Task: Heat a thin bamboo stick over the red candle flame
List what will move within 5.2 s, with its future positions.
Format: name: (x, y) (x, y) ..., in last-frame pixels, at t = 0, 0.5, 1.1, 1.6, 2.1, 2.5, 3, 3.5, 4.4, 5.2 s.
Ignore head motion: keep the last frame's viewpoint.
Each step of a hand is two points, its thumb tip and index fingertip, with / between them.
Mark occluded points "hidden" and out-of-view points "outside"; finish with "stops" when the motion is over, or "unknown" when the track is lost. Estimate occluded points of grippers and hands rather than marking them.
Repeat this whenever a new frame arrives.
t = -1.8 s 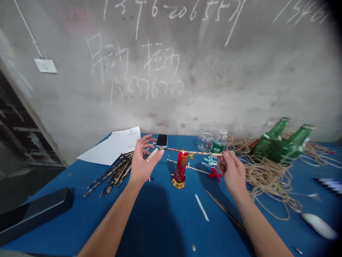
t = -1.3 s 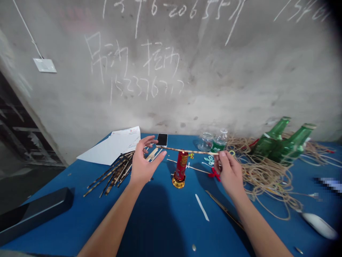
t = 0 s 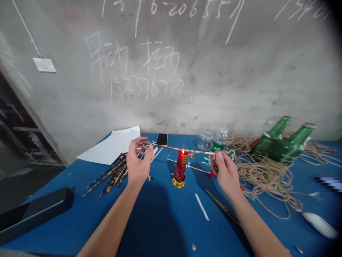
right hand: (217, 152)/(213, 161) (217, 153)/(213, 161) (216, 153)/(212, 161) (216, 153)/(211, 161) (214, 153)/(209, 162) (214, 154)/(209, 162) (214, 153)/(208, 162) (215, 153)/(209, 162) (213, 154)/(208, 162) (210, 156)/(204, 163)

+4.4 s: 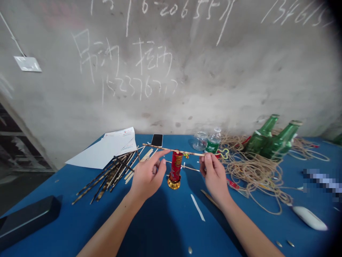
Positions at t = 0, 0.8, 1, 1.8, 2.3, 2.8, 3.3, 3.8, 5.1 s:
thin scorched bamboo stick: (175, 151) (171, 150) (172, 150) (171, 150) (170, 150) (169, 150) (168, 150) stops
right hand: (207, 154)/(202, 163) (204, 156)/(198, 163) (203, 155)/(198, 163) (202, 156)/(196, 163) (200, 155)/(195, 163) (199, 154)/(194, 162) (197, 154)/(193, 162) (196, 153)/(192, 162) (194, 154)/(190, 163)

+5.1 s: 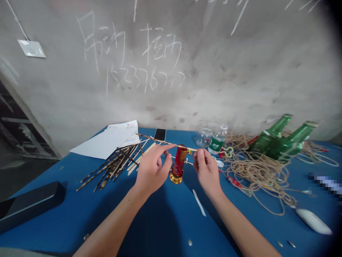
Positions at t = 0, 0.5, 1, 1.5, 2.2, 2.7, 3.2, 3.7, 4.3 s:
thin scorched bamboo stick: (170, 143) (170, 144) (172, 140) (174, 141) (162, 166) (168, 163) (171, 161) (166, 160) (164, 159)
red lighter: (235, 183) (235, 183) (235, 183) (235, 183) (235, 183) (235, 183) (235, 183) (234, 174) (208, 147)
left hand: (169, 155)/(175, 146) (169, 155)/(175, 145) (169, 155)/(175, 143) (191, 175)/(199, 178) (182, 202)/(183, 204) (184, 194)/(182, 195) (186, 188)/(183, 195) (184, 187)/(181, 194) (182, 188)/(180, 193)
right hand: (200, 150)/(194, 158) (201, 149)/(195, 158) (205, 148)/(198, 156) (212, 156)/(203, 164) (183, 207)/(177, 194) (183, 205)/(179, 189) (226, 177)/(228, 168) (230, 171)/(232, 171) (205, 144)/(204, 153)

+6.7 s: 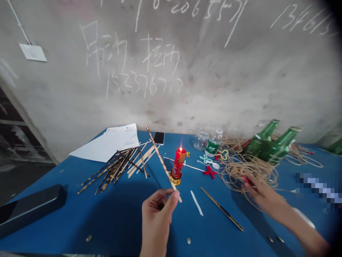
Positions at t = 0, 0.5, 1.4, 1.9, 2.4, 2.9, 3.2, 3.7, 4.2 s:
thin scorched bamboo stick: (162, 163) (172, 162) (170, 134) (183, 131) (180, 143) (181, 146) stops
red lighter: (249, 182) (241, 186) (241, 186) hidden hidden hidden hidden hidden hidden
left hand: (179, 188)/(177, 196) (189, 185)/(186, 191) (188, 164)/(188, 164) (151, 141)/(151, 141) (127, 145)/(128, 144) (122, 146)/(123, 145) stops
right hand: (245, 181)/(242, 178) (210, 198)/(202, 185) (192, 162)/(191, 159) (207, 149)/(204, 148) (208, 154)/(206, 151) stops

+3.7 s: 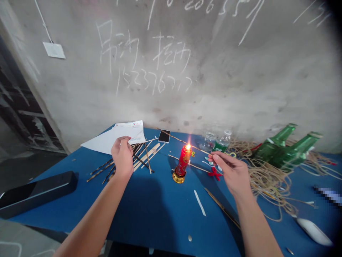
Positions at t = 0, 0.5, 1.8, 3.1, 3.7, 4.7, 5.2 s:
thin scorched bamboo stick: (186, 143) (187, 144) (186, 148) (188, 146) (188, 146) (177, 123) (176, 138)
left hand: (129, 140)/(130, 139) (129, 140)/(130, 139) (129, 140)/(130, 139) (129, 140)/(131, 139) (129, 140)/(131, 139) (133, 141)/(134, 141) (162, 163)/(161, 168)
right hand: (213, 156)/(212, 152) (213, 156)/(212, 153) (220, 154)/(220, 151) (227, 150)/(225, 150) (223, 151)/(223, 150) (212, 124)/(211, 124) (209, 138)/(208, 136)

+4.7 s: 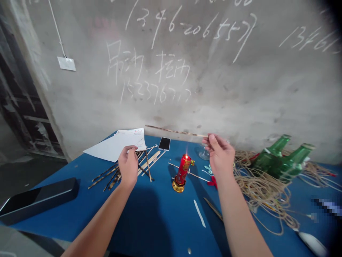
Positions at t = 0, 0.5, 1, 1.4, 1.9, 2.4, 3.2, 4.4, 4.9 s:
thin scorched bamboo stick: (177, 132) (176, 147) (171, 153) (173, 157) stops
left hand: (135, 148)/(137, 148) (163, 170)/(162, 175) (164, 175)/(157, 179) (168, 180)/(160, 183) (170, 178)/(160, 183) stops
right hand: (210, 134)/(209, 134) (208, 147)/(206, 146) (198, 152)/(198, 151) (199, 154)/(199, 155) stops

